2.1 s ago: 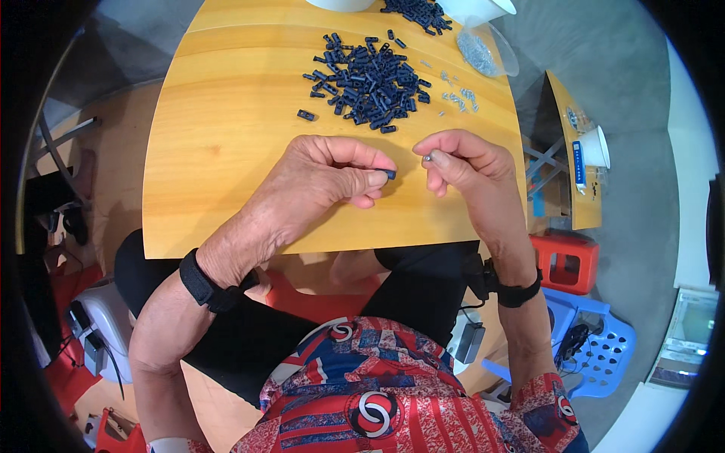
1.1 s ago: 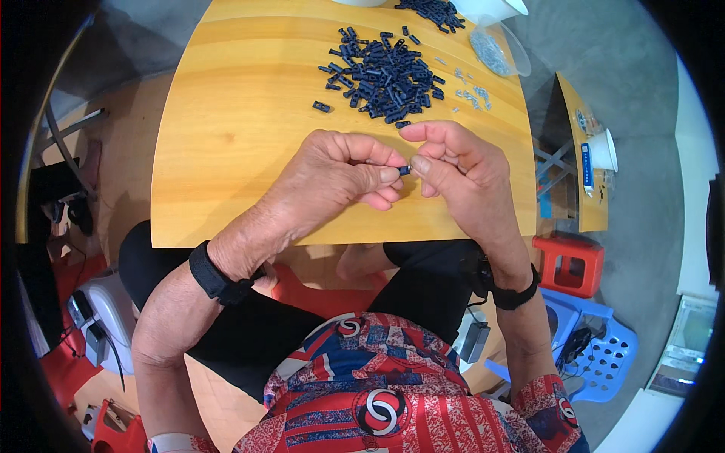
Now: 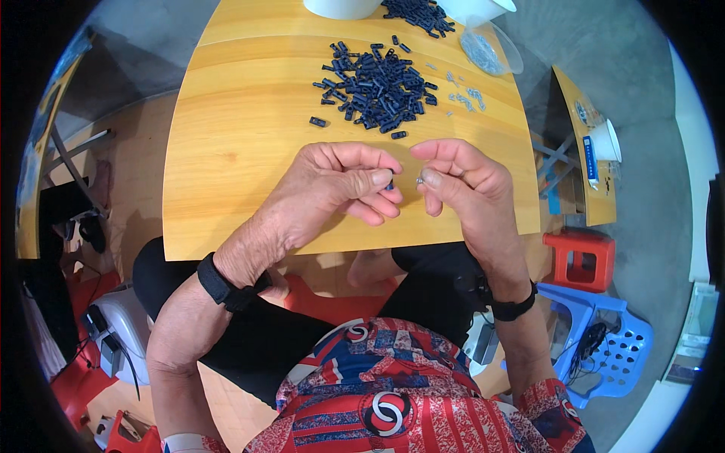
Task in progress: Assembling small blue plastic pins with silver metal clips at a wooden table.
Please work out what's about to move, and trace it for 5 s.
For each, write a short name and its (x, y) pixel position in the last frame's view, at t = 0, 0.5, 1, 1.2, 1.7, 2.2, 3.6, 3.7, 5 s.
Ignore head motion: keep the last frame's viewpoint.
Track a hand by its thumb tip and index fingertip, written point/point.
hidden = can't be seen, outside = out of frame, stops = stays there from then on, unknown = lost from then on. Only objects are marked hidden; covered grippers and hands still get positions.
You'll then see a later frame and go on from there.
small silver metal spring: (420, 179) (402, 182) (403, 177) hidden hidden hidden hidden hidden hidden
left hand: (386, 172)/(398, 170) (383, 164)/(389, 160) (386, 178)/(392, 171) (387, 188)/(391, 183) (388, 185)/(389, 189) (389, 186)/(392, 189) (386, 193)/(389, 195) stops
right hand: (427, 176)/(416, 154) (409, 179)/(401, 156) (414, 173)/(408, 149) (412, 176)/(406, 153) (413, 172)/(408, 159) (417, 184)/(411, 175) (413, 189)/(406, 177) (417, 180)/(411, 167) (437, 117)/(432, 103)

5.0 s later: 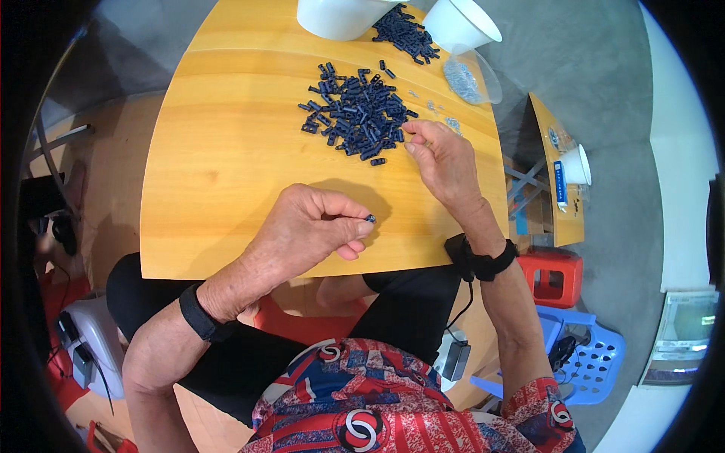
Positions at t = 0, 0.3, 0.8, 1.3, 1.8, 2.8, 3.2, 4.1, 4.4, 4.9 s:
dark blue plastic pin: hidden (399, 140) (387, 144) (386, 149) (387, 150) (377, 209) (375, 213) (366, 215) (371, 206) (368, 207)
right hand: (416, 145)/(412, 132) (410, 148)/(403, 134) (401, 149)/(402, 143) (400, 156)/(404, 150) (396, 157)/(400, 151) (393, 208)/(389, 204) (391, 210)/(389, 207) (376, 211)/(373, 214) (384, 208)/(374, 201) (382, 217)/(371, 203)

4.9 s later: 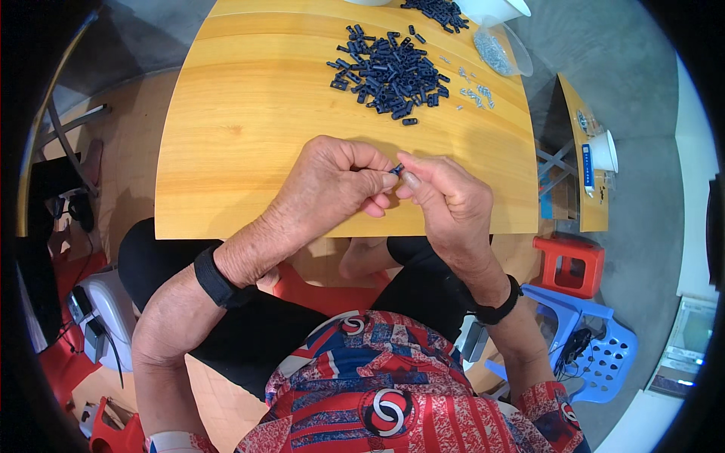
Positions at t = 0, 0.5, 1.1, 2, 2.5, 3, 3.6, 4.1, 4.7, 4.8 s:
dark blue plastic barrel: (394, 172) (397, 169) (396, 177) (394, 165) (393, 183) (420, 192) (451, 203) hidden hidden hidden
left hand: (394, 177)/(395, 185) (397, 174)/(400, 175) (391, 175)/(395, 177) (389, 168)/(396, 188) (387, 183)/(385, 200) (382, 186)/(377, 205) (401, 190)/(402, 198) (225, 235)/(197, 207) (170, 247)/(145, 221) (163, 247)/(137, 221)
right hand: (415, 178)/(404, 162) (405, 183)/(401, 161) (394, 193)/(403, 153) (397, 180)/(411, 156) (398, 196)/(415, 193) (385, 202)/(406, 197) (452, 212)/(464, 192) (522, 224)/(524, 215) (529, 202)/(526, 197) (551, 194)/(548, 187)

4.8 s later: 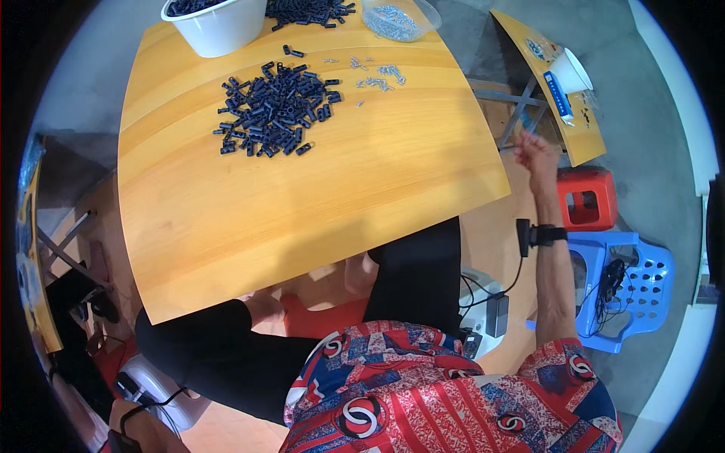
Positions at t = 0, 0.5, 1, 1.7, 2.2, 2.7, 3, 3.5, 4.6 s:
dark blue plastic barrel: (228, 149) (228, 149) (228, 149) (228, 149) (228, 149) (228, 149) (228, 149) (229, 146) (284, 228)
left hand: (166, 325)/(140, 312) (152, 355)/(127, 343) (142, 385)/(118, 373) (122, 404)/(98, 392) (98, 398)/(73, 379) unknown
right hand: (522, 141)/(517, 135) (377, 99)/(369, 92) (366, 104)/(369, 101) (362, 144)/(359, 139) (356, 147)/(356, 142) (359, 144)/(357, 140) (358, 147)/(357, 144) (359, 146)/(359, 143) (364, 140)/(360, 135)

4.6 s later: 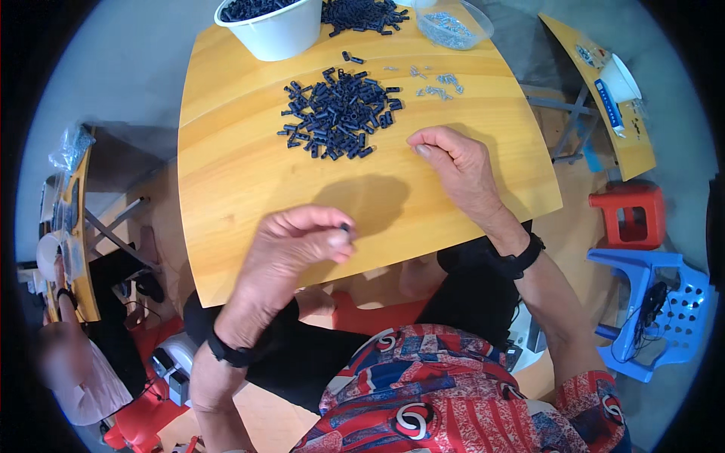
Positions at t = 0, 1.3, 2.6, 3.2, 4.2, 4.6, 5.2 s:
dark blue plastic barrel: (344, 229) (351, 187) (352, 184) (356, 187) (359, 193) (353, 182) (350, 185)
small silver metal spring: hidden (366, 182) (353, 190) (361, 187) (353, 195) (353, 181) hidden
left hand: (338, 232)/(342, 219) (346, 201)/(350, 188) (331, 183)/(342, 172) (343, 193)/(352, 189) (347, 195)/(355, 196) (339, 187)/(348, 186) (338, 185)/(349, 184)
right hand: (423, 149)/(419, 143) (369, 180)/(359, 171) (363, 187)/(351, 179) (366, 188)/(353, 178) (363, 186)/(347, 171) (359, 178)/(353, 170) (360, 194)/(351, 187)

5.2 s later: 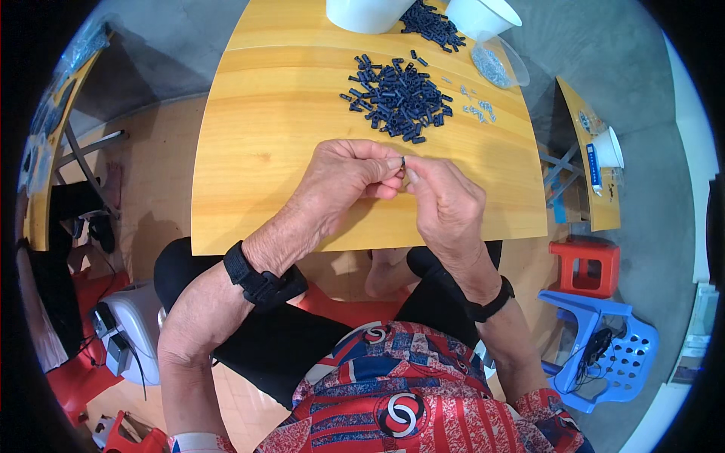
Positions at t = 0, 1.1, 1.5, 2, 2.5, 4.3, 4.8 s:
dark blue plastic barrel: (402, 164) (396, 175) (376, 154) (381, 161) (384, 165) (391, 170) (388, 162)
left hand: (394, 160)/(402, 163) (393, 176)/(395, 180) (372, 157)/(376, 160) (377, 164)/(380, 167) (381, 167)/(383, 171) (388, 173)/(389, 175) (383, 166)/(387, 168)
right hand: (417, 173)/(415, 163) (453, 161)/(446, 150) (452, 127)/(449, 124) (445, 130)/(444, 120) (423, 128)/(419, 122) (399, 130)/(395, 124) (408, 133)/(406, 134)

